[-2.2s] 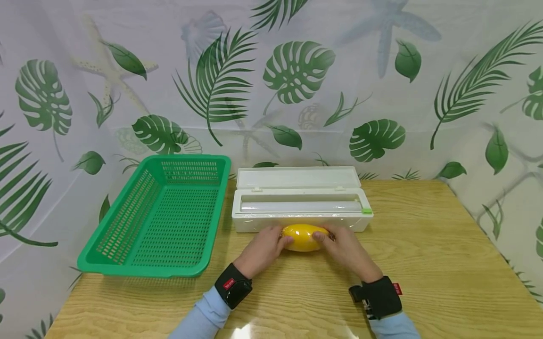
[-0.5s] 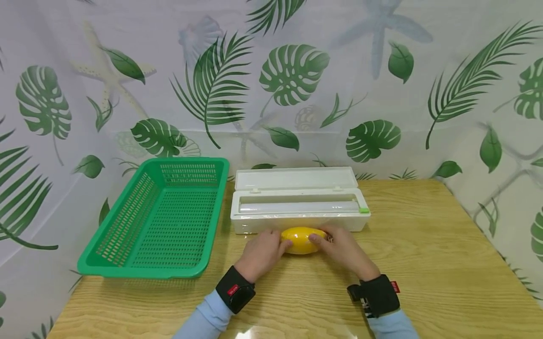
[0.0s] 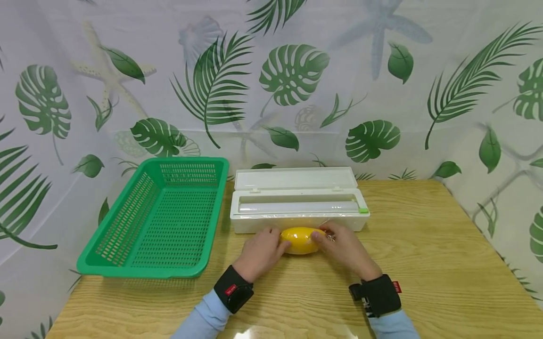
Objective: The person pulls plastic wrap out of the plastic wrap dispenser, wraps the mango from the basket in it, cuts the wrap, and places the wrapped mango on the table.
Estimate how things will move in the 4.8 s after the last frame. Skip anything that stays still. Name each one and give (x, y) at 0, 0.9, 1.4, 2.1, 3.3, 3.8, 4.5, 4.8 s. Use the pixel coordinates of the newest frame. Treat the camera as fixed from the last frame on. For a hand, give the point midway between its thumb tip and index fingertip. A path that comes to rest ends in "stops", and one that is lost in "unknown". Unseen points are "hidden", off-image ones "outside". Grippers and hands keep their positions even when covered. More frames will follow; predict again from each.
yellow mango: (301, 240) (304, 241) (286, 234) stops
clear plastic wrap sheet: (301, 226) (327, 238) (266, 245) stops
left hand: (292, 236) (298, 229) (326, 219) (345, 215) (362, 213) (360, 212) (363, 205) (361, 206)
right hand: (318, 226) (351, 223) (365, 206) (360, 209) (361, 219) (359, 220) (359, 206) (358, 206)

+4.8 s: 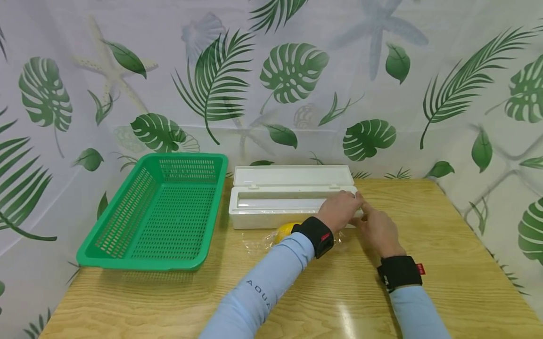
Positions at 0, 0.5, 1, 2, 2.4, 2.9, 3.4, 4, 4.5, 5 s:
left hand: (357, 203) (358, 204) (356, 206) (349, 206) (346, 207) (344, 206) (347, 201) (349, 201) (347, 201) (343, 202)

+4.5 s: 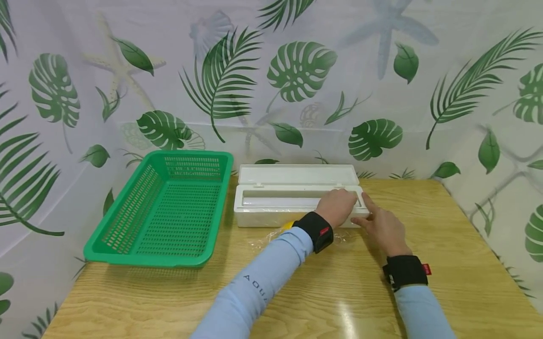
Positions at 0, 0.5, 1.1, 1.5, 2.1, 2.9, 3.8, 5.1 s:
left hand: (352, 201) (347, 202) (345, 203) (343, 203) (341, 203) (340, 203) (337, 203) (334, 203)

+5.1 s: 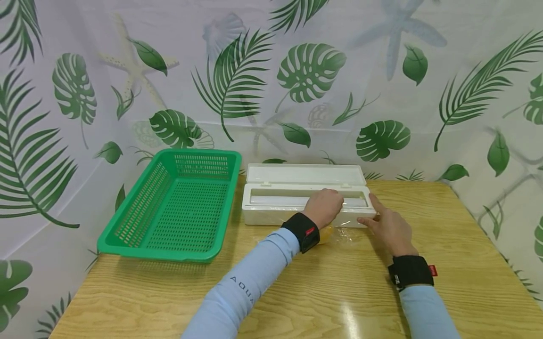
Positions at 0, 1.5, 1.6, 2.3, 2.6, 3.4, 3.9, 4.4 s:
left hand: (341, 203) (333, 204) (334, 204) (330, 204) (330, 204) (327, 205) stops

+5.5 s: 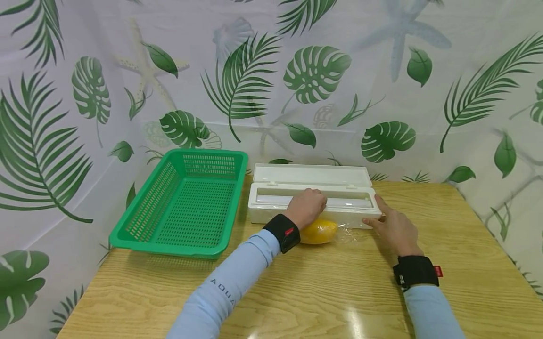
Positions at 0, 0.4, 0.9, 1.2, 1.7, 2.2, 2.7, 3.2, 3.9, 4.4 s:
left hand: (327, 204) (326, 204) (325, 204) (325, 204) (324, 204) (322, 204) (321, 204) (319, 204) (316, 204) (314, 204)

